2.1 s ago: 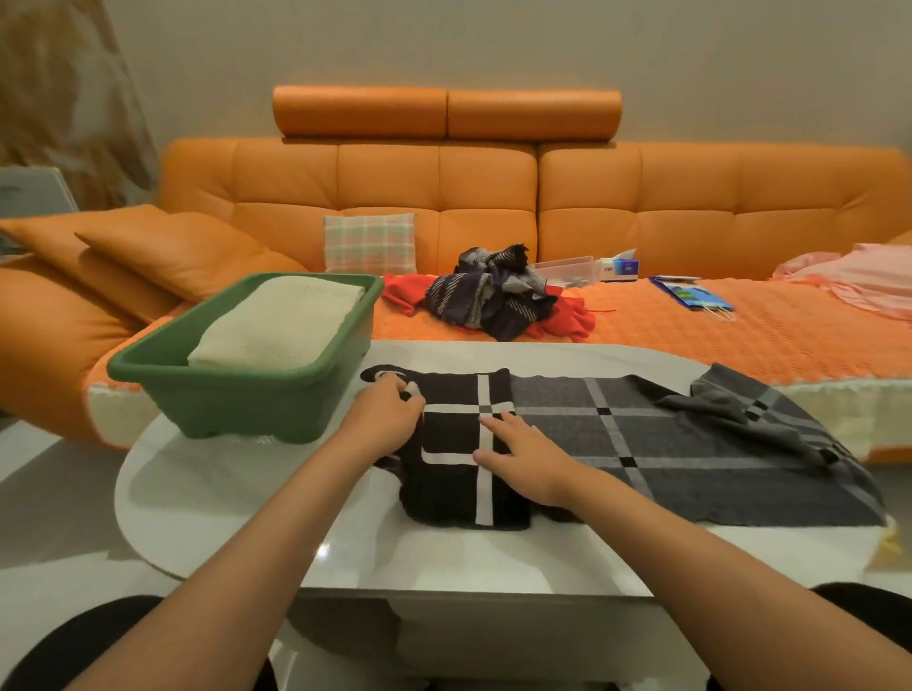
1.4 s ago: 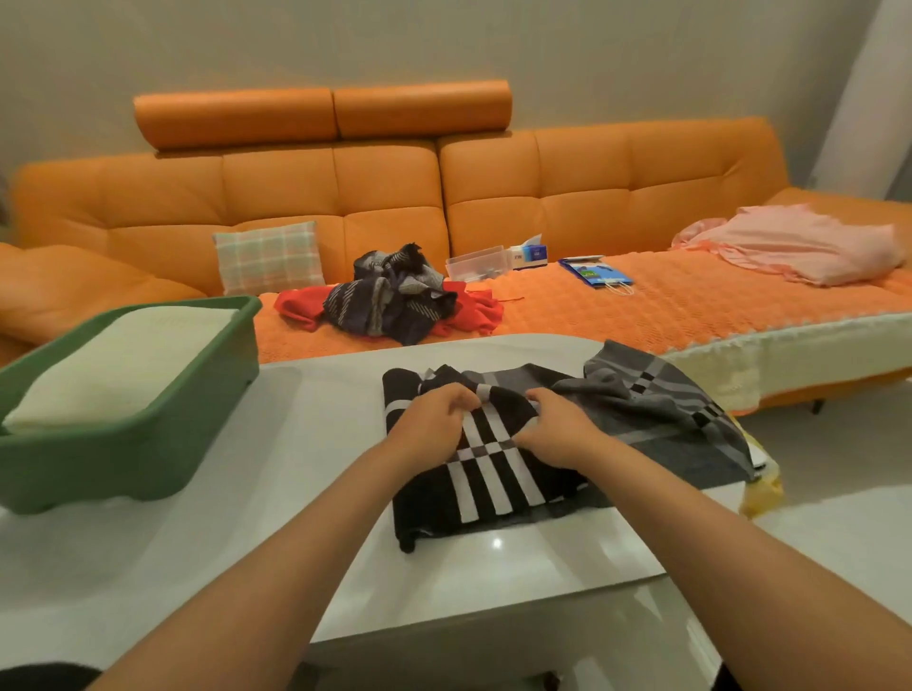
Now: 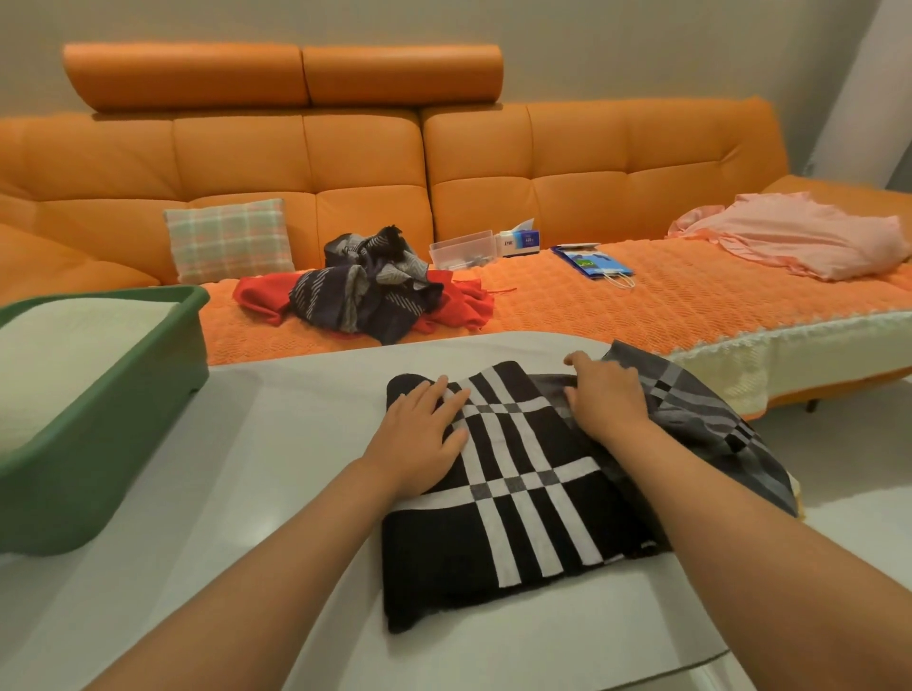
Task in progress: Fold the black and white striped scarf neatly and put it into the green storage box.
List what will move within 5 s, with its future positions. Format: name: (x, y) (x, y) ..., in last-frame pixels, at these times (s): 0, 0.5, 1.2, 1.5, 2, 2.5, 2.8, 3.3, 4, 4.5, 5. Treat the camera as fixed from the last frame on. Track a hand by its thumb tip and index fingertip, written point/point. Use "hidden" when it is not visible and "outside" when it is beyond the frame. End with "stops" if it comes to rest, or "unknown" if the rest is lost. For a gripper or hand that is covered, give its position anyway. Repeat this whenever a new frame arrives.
black and white striped scarf: (563, 477) (563, 471) (556, 490) (508, 484) (434, 425) (399, 439) (389, 450) (388, 446) (382, 439) (440, 447) (370, 432)
left hand: (464, 421)/(467, 382) (467, 407)/(458, 363) (409, 385)/(401, 382) (360, 392)/(375, 358) (232, 397)/(233, 361) (257, 545)/(262, 457) (176, 573)/(232, 519) (318, 497)/(321, 488) (571, 406)/(618, 385) (522, 370)/(536, 363) (468, 400)/(519, 383)
right hand: (573, 386)/(570, 368) (538, 357)/(549, 372) (503, 420)/(510, 385) (441, 418)/(446, 383) (330, 425)/(337, 389) (323, 513)/(315, 452) (355, 532)/(311, 472) (390, 495)/(382, 460) (627, 418)/(629, 432) (562, 402)/(558, 398) (521, 443)/(559, 449)

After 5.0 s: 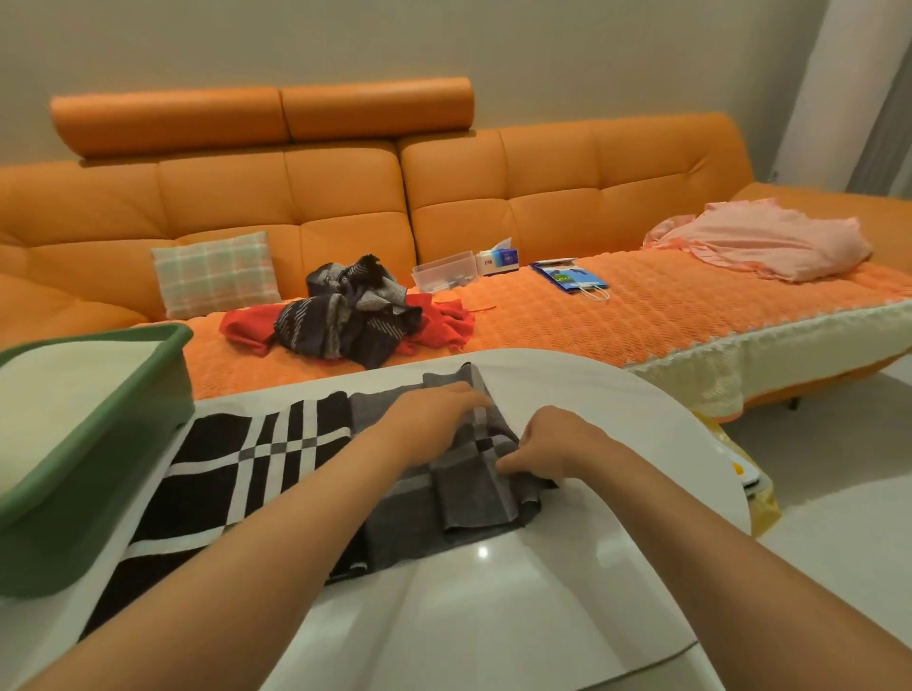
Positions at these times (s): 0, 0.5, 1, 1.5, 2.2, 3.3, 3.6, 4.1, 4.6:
black and white striped scarf: (349, 456) (375, 452) (446, 459) (368, 488) (375, 489) (364, 480) (370, 492) (332, 467) (342, 475)
left hand: (443, 419)/(491, 400) (523, 392)/(532, 394) (535, 344)/(564, 327) (364, 433)/(378, 443) (426, 421)/(422, 400) (359, 390)/(355, 402) (404, 426)/(394, 422) (426, 513)/(431, 505) (459, 455)/(470, 460)
right hand: (494, 458)/(531, 462) (562, 413)/(580, 430) (619, 385)/(604, 366) (413, 473)/(397, 461) (471, 375)/(458, 362) (481, 365)/(473, 362) (468, 380)/(448, 361) (486, 477)/(486, 433) (540, 465)/(565, 478)

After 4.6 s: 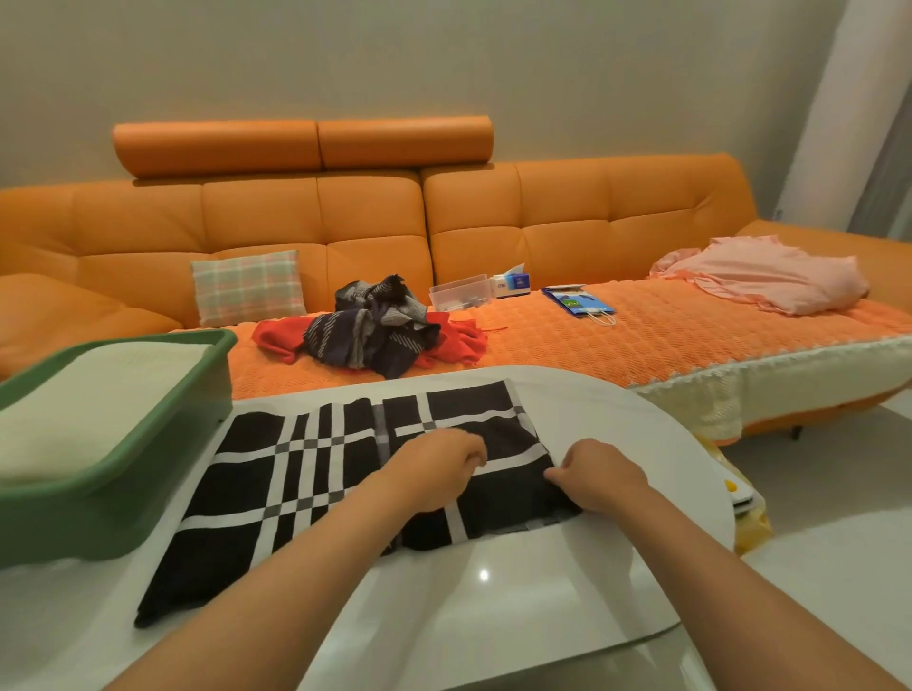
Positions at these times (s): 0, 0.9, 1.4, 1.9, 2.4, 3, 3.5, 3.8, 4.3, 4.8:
black and white striped scarf: (370, 467) (394, 463) (422, 473) (325, 479) (298, 495) (371, 486) (381, 456) (379, 453) (365, 457) (384, 451)
left hand: (476, 453)/(485, 460) (547, 443)/(545, 412) (502, 395)/(511, 390) (308, 361)/(321, 364) (261, 460)/(273, 446) (295, 499)/(323, 494) (329, 505)/(338, 487) (318, 484)/(336, 476) (289, 482)/(292, 502) (375, 505)/(381, 450)
right hand: (546, 469)/(570, 482) (561, 462)/(578, 460) (530, 439)/(547, 445) (364, 417)/(360, 421) (316, 479)/(300, 468) (412, 454)/(423, 442) (468, 484)/(440, 431) (473, 462)/(439, 450) (451, 464)/(455, 475) (412, 463)/(413, 425)

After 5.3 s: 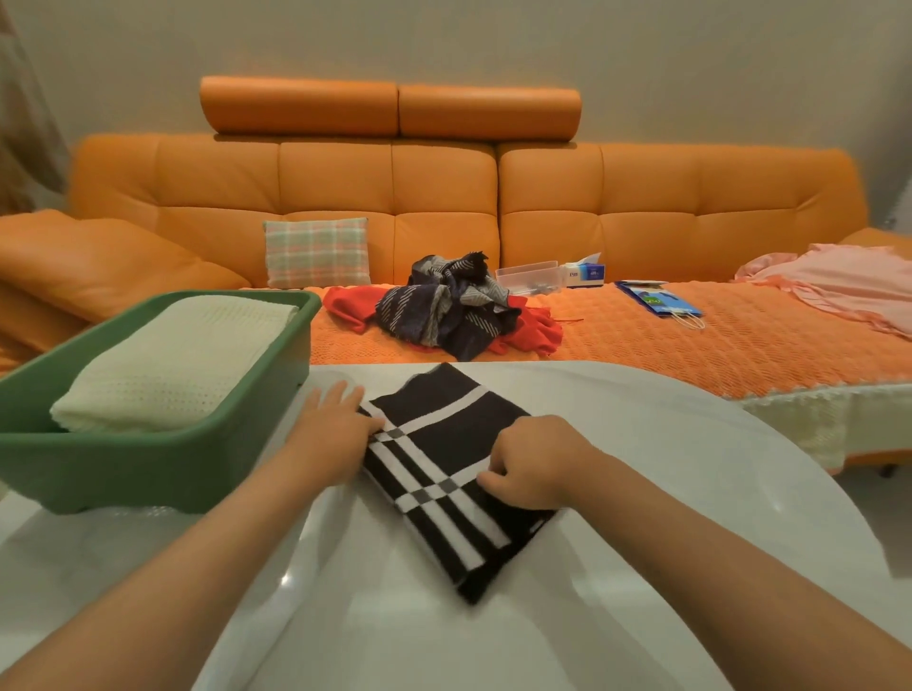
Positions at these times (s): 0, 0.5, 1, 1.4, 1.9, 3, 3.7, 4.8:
black and white striped scarf: (456, 470) (445, 481) (435, 471) (446, 456) (452, 437) (451, 442) (455, 445) (454, 451)
left hand: (351, 434)/(390, 408) (447, 492)/(454, 446) (452, 595)/(447, 497) (383, 510)/(404, 481) (376, 419)/(400, 402) (376, 458)/(375, 418) (454, 488)/(447, 410) (408, 477)/(425, 423)
right hand: (482, 465)/(519, 479) (481, 526)/(470, 459) (509, 527)/(471, 488) (519, 472)/(508, 466) (500, 400)/(499, 387) (525, 437)/(519, 430) (452, 454)/(451, 404) (508, 478)/(489, 413)

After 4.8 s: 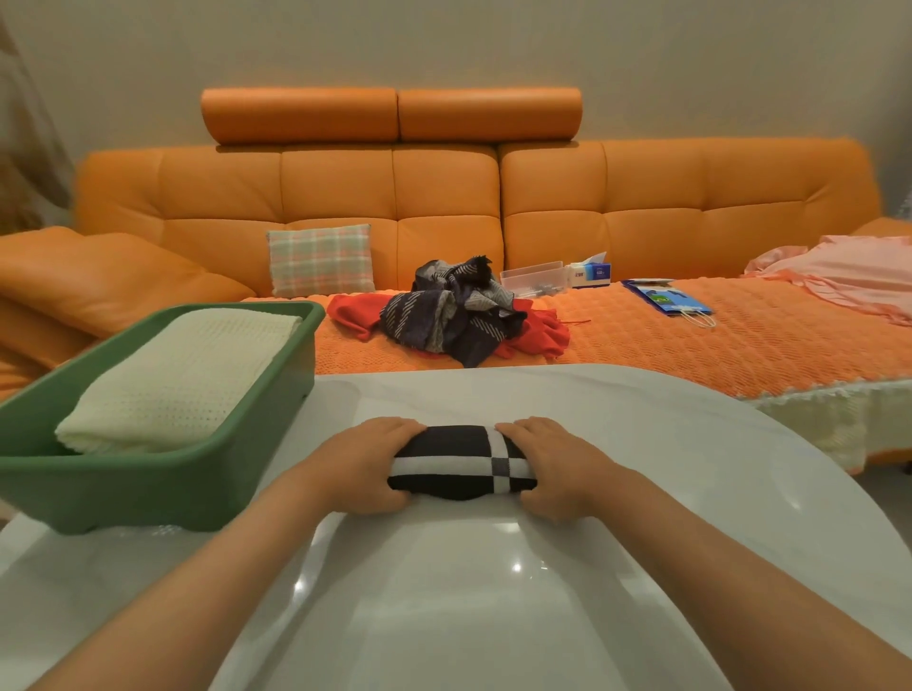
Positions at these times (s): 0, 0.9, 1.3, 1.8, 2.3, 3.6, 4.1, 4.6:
black and white striped scarf: (462, 462) (169, 362) (145, 429) (158, 446) (176, 450) (148, 431) stops
left hand: (415, 490)/(432, 433) (46, 394)/(99, 312) (40, 444)/(95, 412) (46, 442)/(94, 432) (95, 433)/(128, 412) (149, 393)/(159, 355) (197, 398)/(200, 357) (127, 394)/(130, 365)
right hand: (518, 489)/(497, 422) (254, 364)/(195, 298) (173, 451)/(170, 388) (200, 444)/(211, 432) (150, 421)/(125, 390) (145, 392)/(172, 349) (196, 402)/(242, 354) (261, 367)/(299, 345)

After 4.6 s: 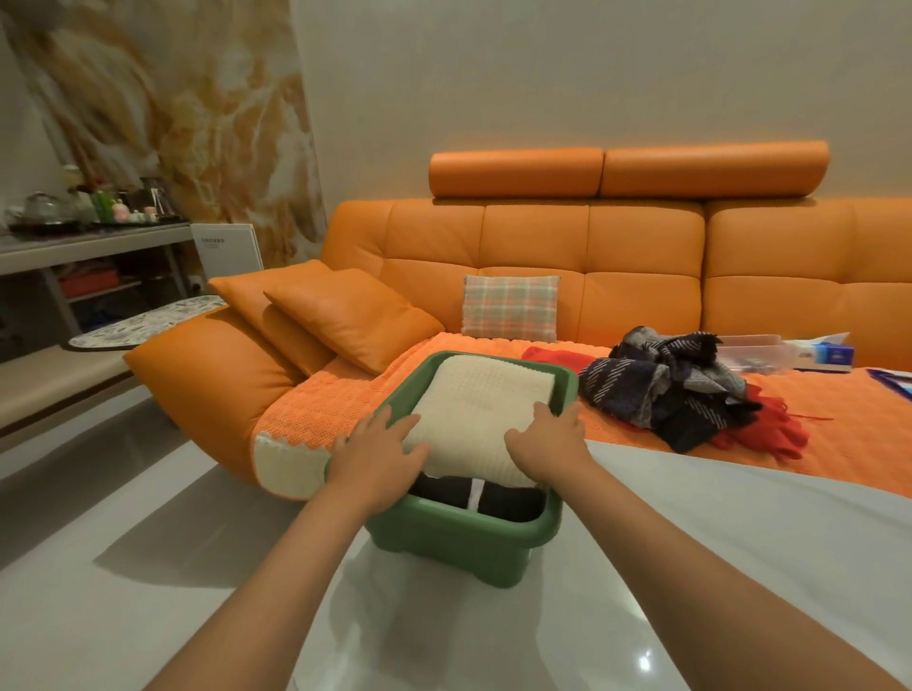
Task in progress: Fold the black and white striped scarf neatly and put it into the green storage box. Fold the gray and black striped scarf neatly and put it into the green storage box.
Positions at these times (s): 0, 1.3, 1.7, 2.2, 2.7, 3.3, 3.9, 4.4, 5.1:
gray and black zigzag-striped scarf: (668, 386) (659, 379) (654, 389) (658, 380) (682, 485) (719, 622) (724, 621) (732, 611) (715, 575)
left hand: (423, 440)/(417, 410) (630, 374)/(630, 357) (655, 391)/(645, 358) (623, 333)/(636, 332) (633, 460)/(660, 462) (604, 528)/(613, 538) (627, 501)/(667, 469) (679, 637)/(686, 596) (556, 470)/(591, 462)
right hand: (517, 432)/(541, 412) (677, 384)/(671, 362) (699, 404)/(689, 362) (734, 359)/(719, 344) (754, 514)/(767, 496) (792, 597)/(762, 546) (813, 541)/(778, 463) (786, 592)/(783, 601) (864, 555)/(831, 549)

